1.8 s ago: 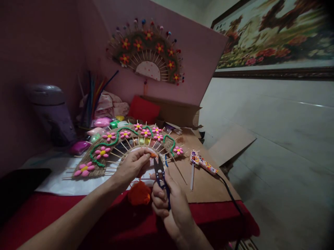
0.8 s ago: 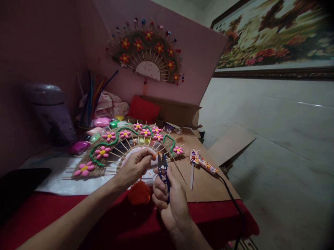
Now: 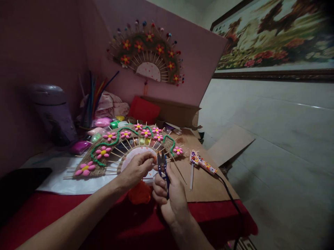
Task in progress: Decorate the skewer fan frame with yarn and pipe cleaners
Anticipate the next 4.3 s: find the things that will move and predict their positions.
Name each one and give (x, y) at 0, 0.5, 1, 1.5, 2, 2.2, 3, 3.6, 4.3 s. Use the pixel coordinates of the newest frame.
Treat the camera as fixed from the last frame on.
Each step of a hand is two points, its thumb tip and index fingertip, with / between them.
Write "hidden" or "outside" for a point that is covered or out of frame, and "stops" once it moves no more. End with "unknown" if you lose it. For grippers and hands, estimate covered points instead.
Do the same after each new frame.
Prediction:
blue thread snips: (163, 172) (164, 172) (167, 170) (171, 173) (164, 175) (166, 173) (180, 170) (165, 175) (173, 174)
small orange yarn tassel: (155, 160) (153, 159) (156, 162) (153, 153) stops
left hand: (157, 159)/(155, 164) (154, 157)/(154, 163) (157, 160)/(155, 165) (153, 153)/(154, 157) (153, 154)/(155, 156) (152, 155)/(155, 157) stops
right hand: (167, 161)/(156, 168) (169, 162)/(158, 169) (171, 159)/(166, 168) (175, 163)/(164, 170) (167, 166)/(157, 172) (167, 165)/(159, 170) (182, 159)/(174, 163) (169, 165)/(158, 173) (178, 163)/(166, 170)

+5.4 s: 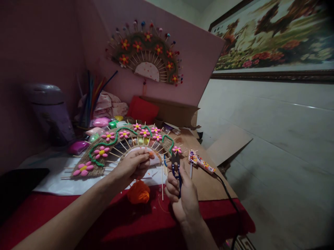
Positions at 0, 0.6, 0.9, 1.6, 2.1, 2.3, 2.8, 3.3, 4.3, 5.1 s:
blue thread snips: (176, 172) (164, 176) (160, 176) (182, 172) (156, 179) stops
left hand: (153, 154)/(151, 159) (154, 156)/(153, 160) (155, 156)/(154, 162) (153, 154)/(151, 158) (151, 153)/(150, 156) (152, 154)/(151, 156) (151, 152)/(149, 156) (151, 153)/(150, 157) (151, 152)/(151, 155) (145, 150)/(150, 149)
right hand: (179, 162)/(169, 166) (171, 166)/(156, 176) (168, 166)/(154, 176) (186, 160)/(175, 167) (160, 173)/(159, 174) (155, 164)/(154, 170) (156, 168)/(160, 172) (164, 164)/(160, 162) (149, 156)/(149, 148) (141, 172)/(134, 169)

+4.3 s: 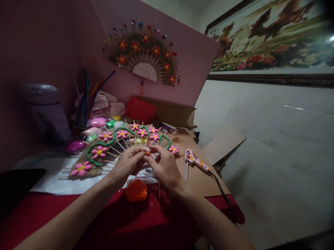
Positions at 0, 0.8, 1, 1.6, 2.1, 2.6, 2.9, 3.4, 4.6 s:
small orange yarn tassel: (148, 153) hidden hidden (144, 159) (150, 165) (147, 160) (150, 160) (154, 157) (165, 163)
left hand: (149, 152)/(149, 154) (143, 150)/(147, 149) (143, 149)/(144, 151) (142, 146)/(150, 151) (145, 152)/(147, 147) (148, 151)/(155, 151) (150, 154)/(158, 155) (153, 162)/(156, 161) (137, 166)/(144, 150)
right hand: (147, 156)/(146, 148) (139, 170)/(132, 168) (138, 171)/(131, 172) (152, 145)/(152, 147) (147, 142)/(148, 145) (157, 133)/(158, 136) (158, 129)/(159, 131) (163, 124)/(164, 127) (165, 137)/(165, 139)

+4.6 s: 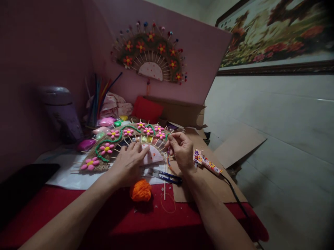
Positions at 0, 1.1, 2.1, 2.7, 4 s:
skewer fan with pink flowers: (137, 139) (134, 134) (139, 125) (141, 128) (141, 128)
left hand: (142, 164)/(149, 149) (140, 149)/(156, 142) (151, 141)/(153, 132) (154, 143)/(152, 145) (147, 143)/(148, 146)
right hand: (170, 135)/(169, 138) (174, 136)/(173, 138) (158, 143)/(159, 147) (161, 139)/(162, 144) (157, 142)/(157, 146)

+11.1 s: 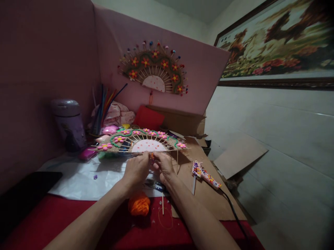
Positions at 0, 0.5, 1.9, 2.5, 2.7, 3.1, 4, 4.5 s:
left hand: (146, 160)/(147, 159) (148, 155)/(147, 154) (150, 159)/(146, 161) (149, 158)/(146, 161) (149, 155)/(149, 158) stops

